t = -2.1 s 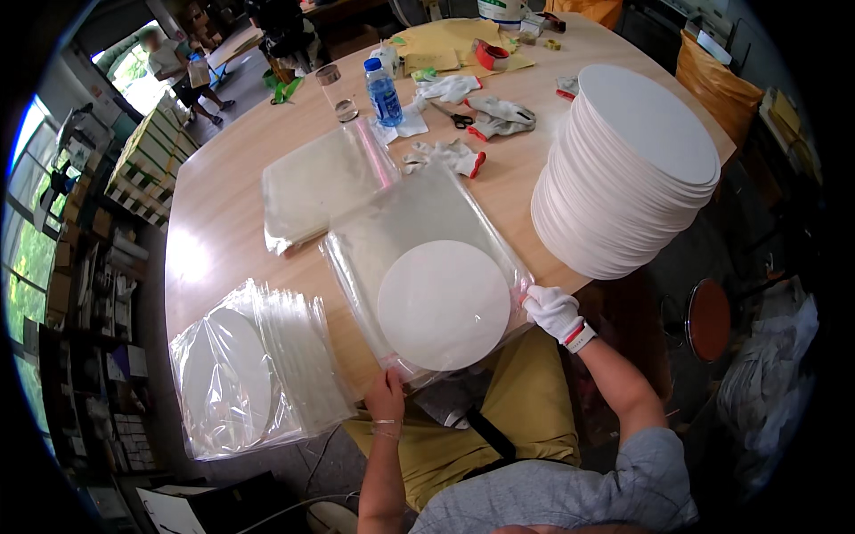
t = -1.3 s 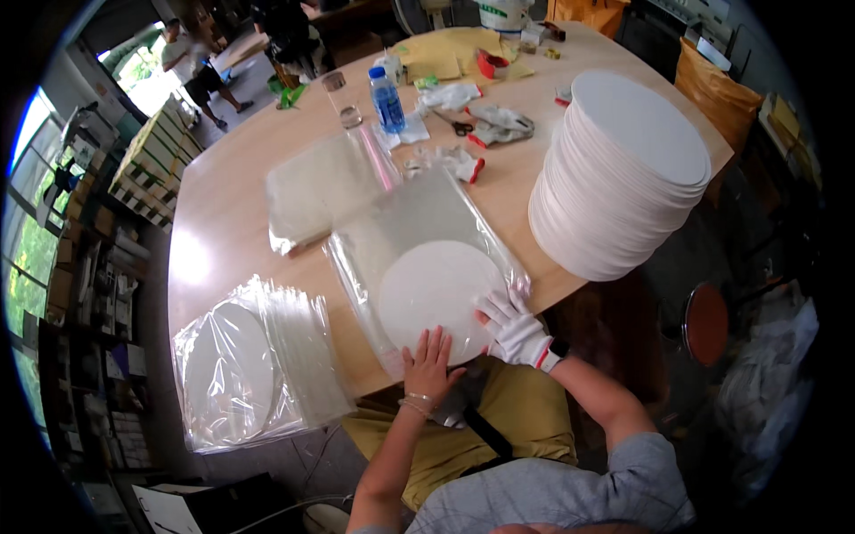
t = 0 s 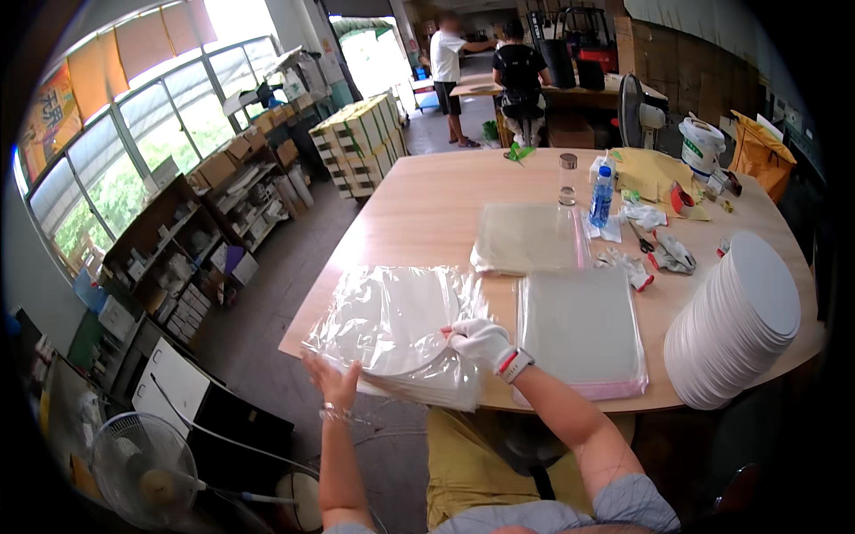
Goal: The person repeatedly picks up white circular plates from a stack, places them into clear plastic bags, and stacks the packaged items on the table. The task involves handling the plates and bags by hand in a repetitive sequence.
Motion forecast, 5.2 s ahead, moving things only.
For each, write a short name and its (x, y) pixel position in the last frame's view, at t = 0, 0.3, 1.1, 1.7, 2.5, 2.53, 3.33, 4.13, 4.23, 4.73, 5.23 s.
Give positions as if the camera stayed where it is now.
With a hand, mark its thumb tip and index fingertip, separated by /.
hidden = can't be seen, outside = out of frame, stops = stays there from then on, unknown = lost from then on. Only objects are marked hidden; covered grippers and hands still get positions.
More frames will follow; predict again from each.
white round plate in clear plastic bag: (394, 320) (416, 317) stops
white round plate: (767, 282) (767, 282) (770, 284) (771, 280) (769, 282) (768, 282) (765, 284) (768, 282) (768, 282) (774, 300) (772, 301)
left hand: (348, 365)/(307, 349) (413, 335)/(399, 307) (422, 357)/(419, 328) (461, 386)/(466, 357) (505, 412)/(517, 389) (506, 411)/(517, 389) (521, 420)/(531, 406) (525, 425)/(536, 412) (524, 425)/(535, 412) (538, 416)/(551, 400) (545, 419)/(562, 398)
right hand: (455, 337)/(446, 334) (468, 335)/(456, 333) (783, 337)/(780, 326) (775, 334)/(774, 325) (796, 333)/(791, 320) (796, 332)/(791, 321) (803, 323)/(801, 322) (792, 332)/(786, 329) (790, 330)/(785, 326) (786, 363)/(787, 352) (794, 340)/(792, 341)

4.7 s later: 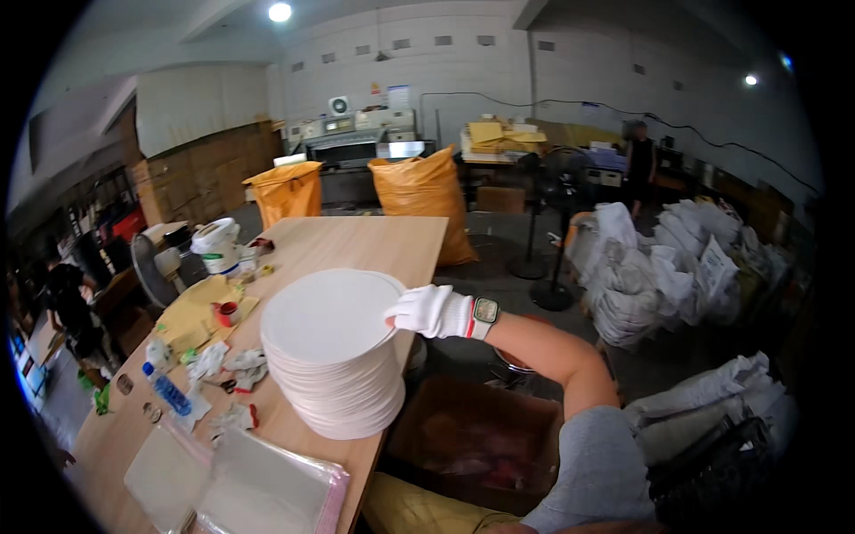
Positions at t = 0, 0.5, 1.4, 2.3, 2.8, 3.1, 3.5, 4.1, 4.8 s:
white round plate: (333, 315) (337, 311) (283, 500) (386, 512) (330, 502) (324, 499) (321, 503) (294, 495) (296, 501)
left hand: outside outside (275, 533)/(255, 532) (295, 526)/(294, 526) (284, 533)/outside outside (345, 510)/(338, 506) (378, 531)/(378, 525) outside
right hand: (403, 319)/(394, 314) (390, 298)/(391, 299) (324, 472)/(312, 458) (430, 481)/(416, 482) (389, 499)/(381, 493) (381, 503)/(373, 495) (375, 509)/(364, 500) (350, 510)/(337, 509) (356, 474)/(352, 471)

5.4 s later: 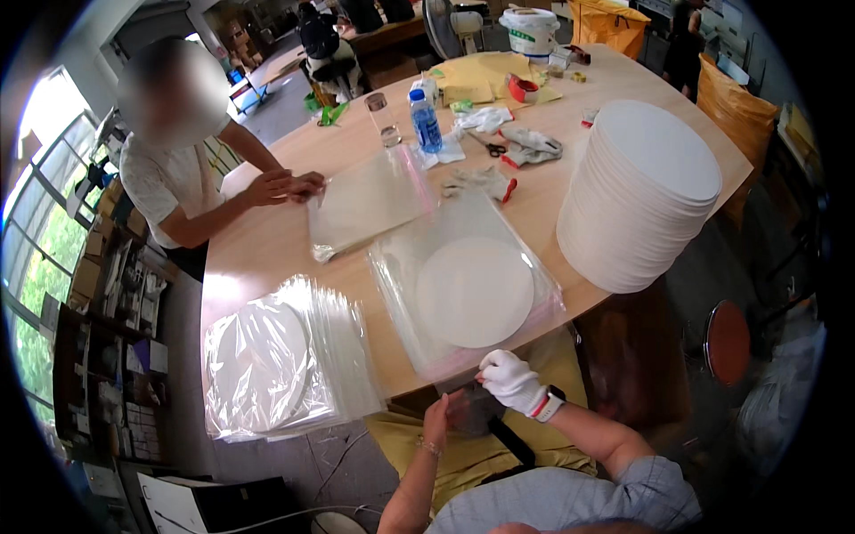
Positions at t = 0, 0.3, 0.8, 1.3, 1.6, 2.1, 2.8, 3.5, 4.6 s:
white round plate: (476, 292) (474, 294) (476, 295) (493, 289) (493, 292) (490, 303) (486, 308) (478, 318) (228, 392)
clear plastic bag with pink strip: (464, 284) (464, 288) (463, 284) (474, 281) (474, 280) (470, 281) (469, 281) (461, 287) (233, 388)
left hand: (445, 396)/(461, 394) (441, 400)/(456, 400) (433, 397)/(451, 393) (431, 403)/(424, 388) (439, 390)/(440, 386) (423, 374)/(425, 385) (482, 373)/(467, 343) (476, 365)/(482, 362) (267, 396)/(223, 383)
right hand: (485, 381)/(486, 376) (455, 407)/(459, 401) (655, 380)/(656, 360) (556, 335)/(558, 333) (562, 329)/(562, 328) (552, 316)/(559, 317) (586, 310)/(587, 308) (582, 320)/(577, 323) (318, 361)/(316, 358)

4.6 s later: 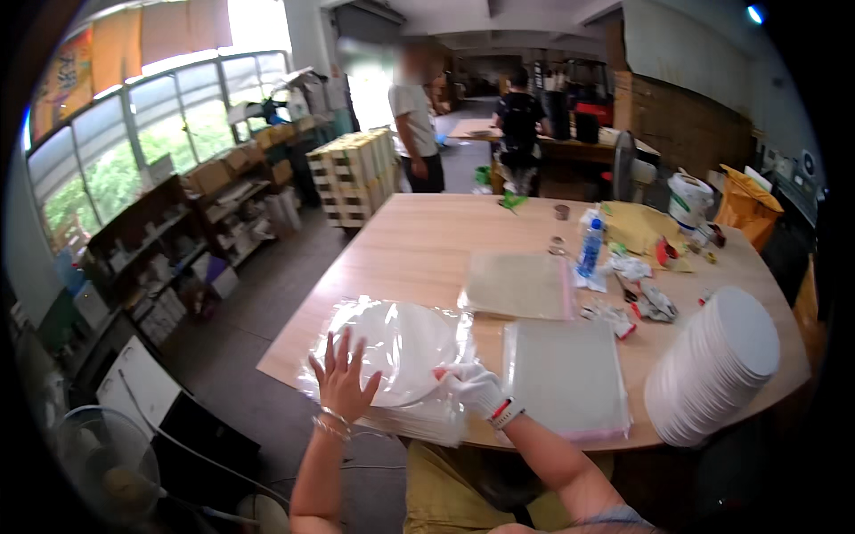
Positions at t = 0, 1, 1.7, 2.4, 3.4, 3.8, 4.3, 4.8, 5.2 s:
white round plate: (387, 352) (406, 349) stops
clear plastic bag with pink strip: (390, 352) (412, 350) stops
white round plate: (747, 330) (745, 326) (743, 326) (743, 350) (583, 378) (635, 387) (575, 439) (584, 414) (575, 414)
clear plastic bag with pink strip: (565, 378) (565, 378) (565, 378) (565, 378) (565, 378) (545, 381) (560, 374) (554, 378) (554, 394)
left hand: (374, 380)/(345, 346) (445, 432)/(448, 421) (469, 444)/(475, 437) (516, 440)/(520, 432) (547, 374)/(540, 357) (521, 417)/(523, 411) (522, 400)/(521, 397) (547, 418)/(549, 413) (552, 472)/(554, 468)
right hand: (441, 378)/(434, 375) (755, 373)/(754, 370) (749, 374)/(749, 365) (775, 392)/(768, 386) (628, 396)/(634, 378) (664, 426)/(663, 419) (602, 471)/(600, 464) (593, 456)/(598, 448) (578, 453)/(576, 452)

